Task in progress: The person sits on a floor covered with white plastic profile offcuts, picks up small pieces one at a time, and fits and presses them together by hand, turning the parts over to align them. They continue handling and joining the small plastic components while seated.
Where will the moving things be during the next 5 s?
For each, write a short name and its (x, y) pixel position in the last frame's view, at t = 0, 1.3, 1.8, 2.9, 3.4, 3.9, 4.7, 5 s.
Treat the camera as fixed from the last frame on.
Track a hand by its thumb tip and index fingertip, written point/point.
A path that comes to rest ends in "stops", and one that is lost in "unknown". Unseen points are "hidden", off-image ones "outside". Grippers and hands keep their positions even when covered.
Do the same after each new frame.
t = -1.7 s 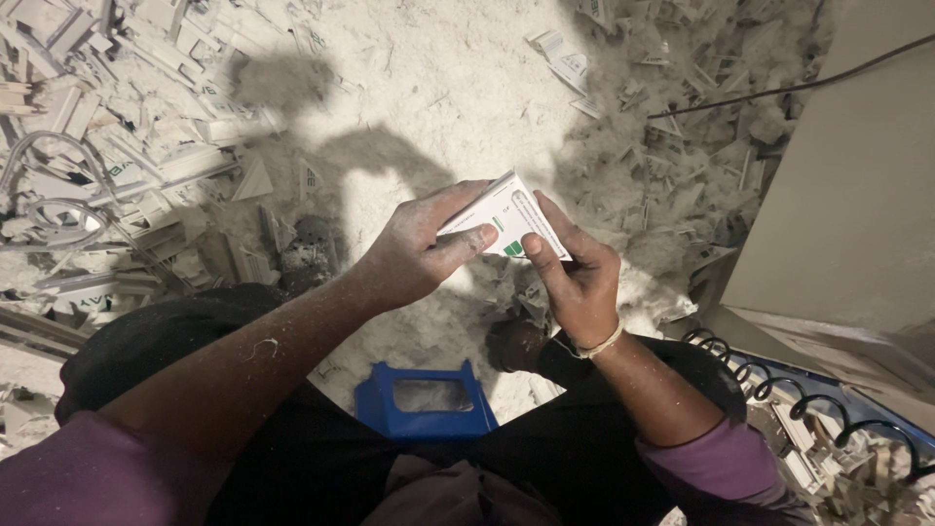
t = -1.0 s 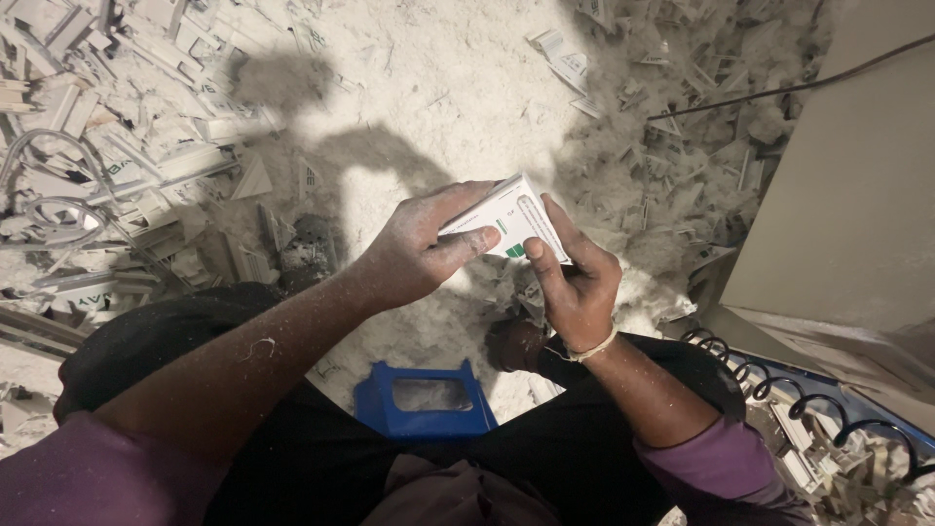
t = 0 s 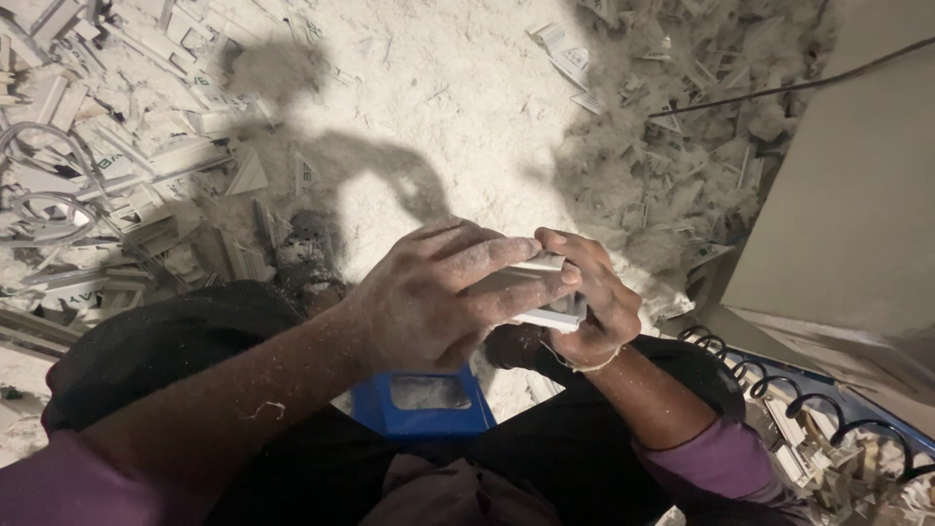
white triangular profile offcut with green EE lettering: (511, 288) (487, 259) (482, 260) (448, 196) (463, 221) (468, 227) (469, 229) (457, 230)
white triangular profile offcut with green logo and fine print: (558, 300) (519, 255) (521, 259) (531, 240) (524, 260) (528, 263) (524, 266) (508, 266)
left hand: (527, 305)/(562, 283) (502, 280)/(505, 210) (514, 281)/(524, 221) (460, 198)/(473, 168) (493, 249)/(474, 194) (494, 255)/(475, 199) (500, 254)/(474, 208) (487, 249)/(457, 213)
right hand: (523, 304)/(562, 260) (519, 256)/(526, 203) (535, 241)/(539, 191) (516, 245)/(532, 198) (504, 269)/(513, 228) (510, 272)/(513, 234) (511, 274)/(517, 255) (500, 270)/(498, 255)

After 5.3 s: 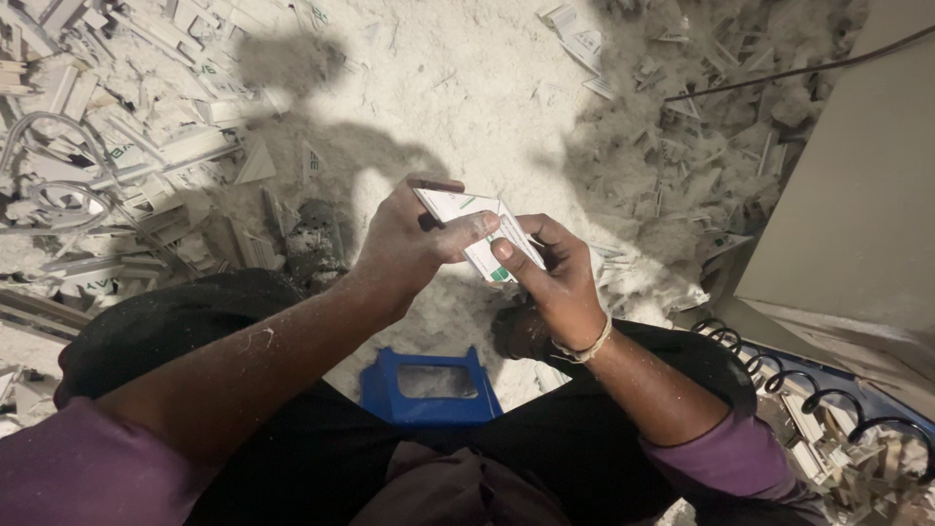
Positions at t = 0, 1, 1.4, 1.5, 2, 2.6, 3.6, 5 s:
white triangular profile offcut with green EE lettering: (456, 207) (463, 214) (465, 207) (462, 193) (484, 230) (492, 224) (493, 229) (467, 237)
white triangular profile offcut with green logo and fine print: (508, 245) (518, 248) (527, 238) (538, 228) (552, 231) (539, 230) (540, 234) (513, 245)
left hand: (485, 223)/(458, 195) (495, 235)/(462, 189) (495, 229)/(459, 173) (494, 222)/(458, 159) (499, 252)/(493, 215) (505, 242)/(502, 202) (500, 247)/(498, 207) (484, 243)/(498, 212)
right hand: (502, 247)/(497, 234) (496, 255)/(500, 229) (505, 247)/(510, 224) (518, 240)/(524, 216) (532, 250)/(541, 217) (519, 245)/(525, 222) (518, 249)/(519, 224) (486, 260)/(497, 229)

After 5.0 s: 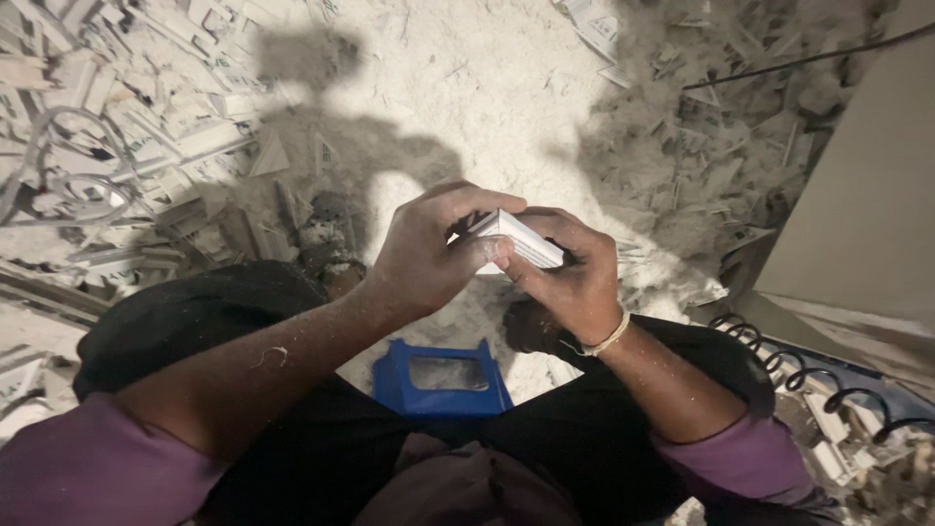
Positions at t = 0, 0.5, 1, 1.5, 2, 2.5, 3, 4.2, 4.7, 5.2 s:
white triangular profile offcut with green EE lettering: (479, 234) (478, 207) (580, 128) (604, 145) (596, 168) (470, 178) (400, 152) (386, 173) (394, 207) (419, 174)
white triangular profile offcut with green logo and fine print: (526, 243) (536, 167) (627, 50) (654, 66) (619, 114) (465, 140) (404, 112) (395, 113) (402, 155) (429, 126)
left hand: (497, 239)/(512, 208) (481, 140)/(487, 122) (557, 83)/(552, 41) (575, 113)/(583, 48) (561, 131)/(557, 104) (415, 145)/(399, 111) (346, 129)/(319, 86) (353, 140)/(361, 127) (352, 182)/(341, 156) (380, 158)/(372, 128)
right hand: (498, 257)/(510, 226) (512, 198)/(539, 137) (614, 110)/(633, 53) (645, 129)/(646, 79) (637, 160)/(636, 105) (608, 149)/(605, 145) (548, 262)/(579, 252) (635, 186)/(663, 200) (630, 159)/(687, 149) (612, 123)/(641, 89)

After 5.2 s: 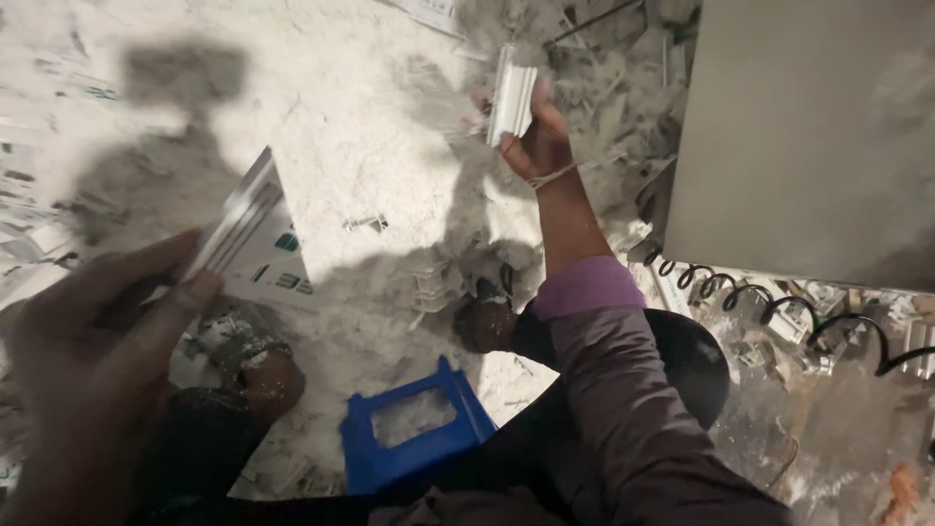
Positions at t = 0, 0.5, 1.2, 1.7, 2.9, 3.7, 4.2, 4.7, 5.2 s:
white triangular profile offcut with green EE lettering: (267, 278) (276, 278) (317, 291) (351, 306) (350, 311) (354, 313) (351, 315) (368, 327) (373, 343)
white triangular profile offcut with green logo and fine print: (256, 219) (257, 203) (304, 219) (345, 234) (337, 237) (340, 241) (333, 244) (339, 268) (341, 295)
white triangular profile offcut with green BAYO lettering: (511, 99) (534, 94) (410, 222) (407, 227) (396, 233) (397, 234) (390, 237) (380, 257) (366, 282)
left hand: (207, 287)/(185, 249) (208, 275)/(194, 228) (252, 288)/(241, 234) (286, 291)/(284, 250) (285, 293)/(289, 260) (294, 300)/(285, 263) (294, 308)/(286, 266) (323, 325)/(313, 249) (341, 341)/(345, 283)
right hand: (476, 116)/(495, 65) (482, 121)/(506, 57) (423, 207)/(413, 176) (409, 212)/(402, 180) (398, 219)/(392, 192) (397, 221)/(393, 194) (392, 229)/(397, 203) (383, 250)/(401, 244) (364, 272)/(385, 263)

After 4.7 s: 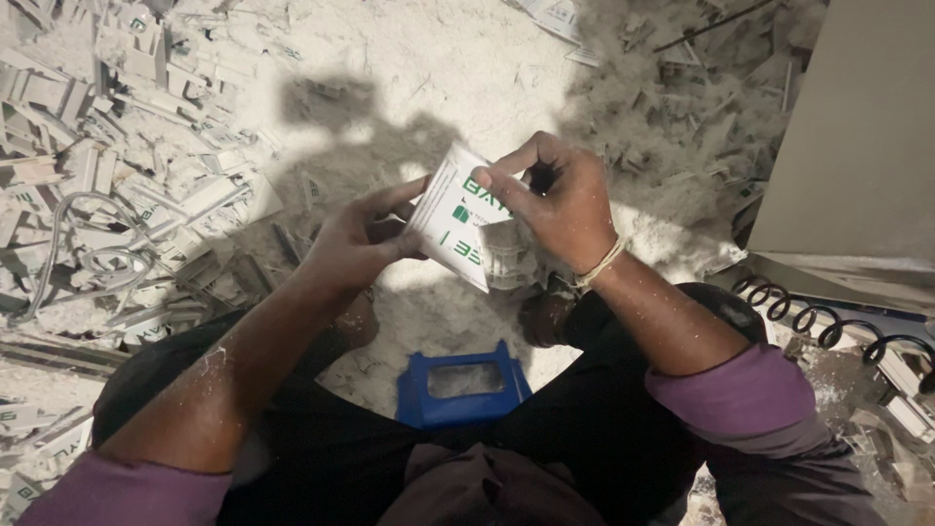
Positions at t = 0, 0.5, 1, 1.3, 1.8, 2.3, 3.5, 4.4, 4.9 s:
white triangular profile offcut with green EE lettering: (456, 254) (456, 274) (433, 280) (430, 279) (442, 270) (457, 238) (525, 194) (556, 183) (545, 193)
white triangular profile offcut with green logo and fine print: (444, 199) (439, 227) (425, 242) (422, 245) (432, 233) (422, 201) hidden hidden hidden
white triangular profile offcut with green BAYO lettering: (481, 187) (464, 211) (437, 225) (430, 228) (450, 212) (431, 150) (453, 144) (473, 111) (465, 130)
left hand: (423, 240)/(427, 181) (431, 263)/(444, 219) (414, 194)/(445, 215) (420, 199)/(436, 210) (423, 205)/(435, 181) (394, 164)/(436, 135) (392, 169)/(443, 106) (406, 155)/(484, 104) (394, 177)/(476, 96)
right hand: (485, 180)/(499, 181) (464, 201)/(482, 200) (433, 206)/(454, 205) (427, 209)/(445, 206) (431, 210)/(441, 185) (576, 297)/(573, 110) (461, 199)/(520, 127) (484, 192)/(541, 130) (477, 199)/(525, 150)

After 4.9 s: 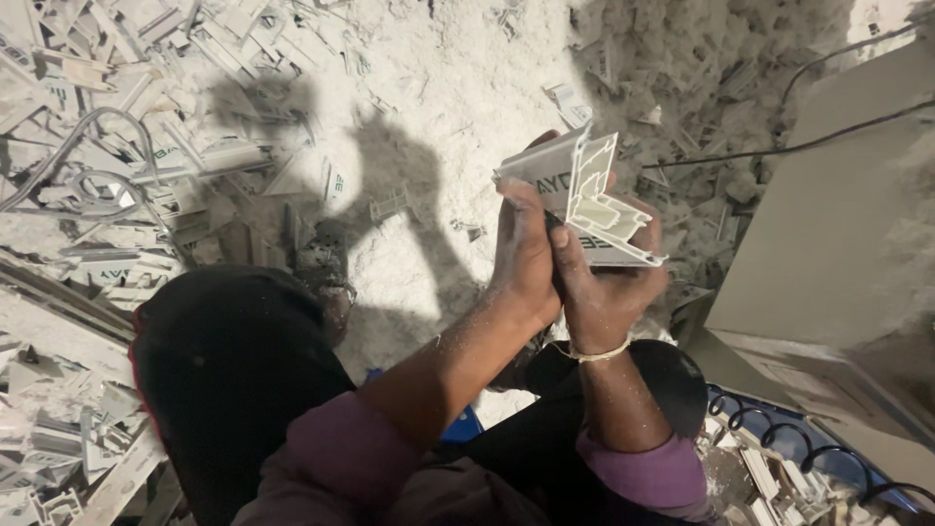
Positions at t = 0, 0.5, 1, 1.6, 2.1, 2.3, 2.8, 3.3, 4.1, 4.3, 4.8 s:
white triangular profile offcut with green EE lettering: (611, 237) (635, 256) (646, 271) (612, 256) (624, 308) (622, 310) (614, 310) (607, 305) (578, 241) (584, 245) (591, 246)
white triangular profile offcut with green logo and fine print: hidden hidden hidden hidden (593, 266) (593, 265) (588, 267) (583, 264) (534, 209) (538, 215) (542, 224)
white triangular profile offcut with green BAYO lettering: (558, 174) (588, 185) (595, 196) (584, 169) (621, 228) (625, 229) (615, 231) (606, 229) (545, 166) (546, 175) (552, 184)
left hand: (507, 190)/(559, 153) (555, 206)/(594, 162) (553, 222)/(592, 200) (539, 198)/(589, 177) (591, 232)/(593, 217) (589, 230)/(594, 215) (576, 225)/(592, 219) (573, 226)/(587, 218) (508, 181)/(525, 168) (503, 184)/(523, 173) (515, 193)/(526, 184)
right hand: (559, 227)/(604, 201) (582, 241)/(625, 213) (589, 254)/(634, 231) (763, 280)/(729, 178) (643, 230)/(663, 214) (646, 235)/(669, 220) (637, 239)/(665, 222) (625, 237)/(645, 215) (578, 256)/(599, 208) (558, 239)/(593, 212) (564, 239)/(597, 212)

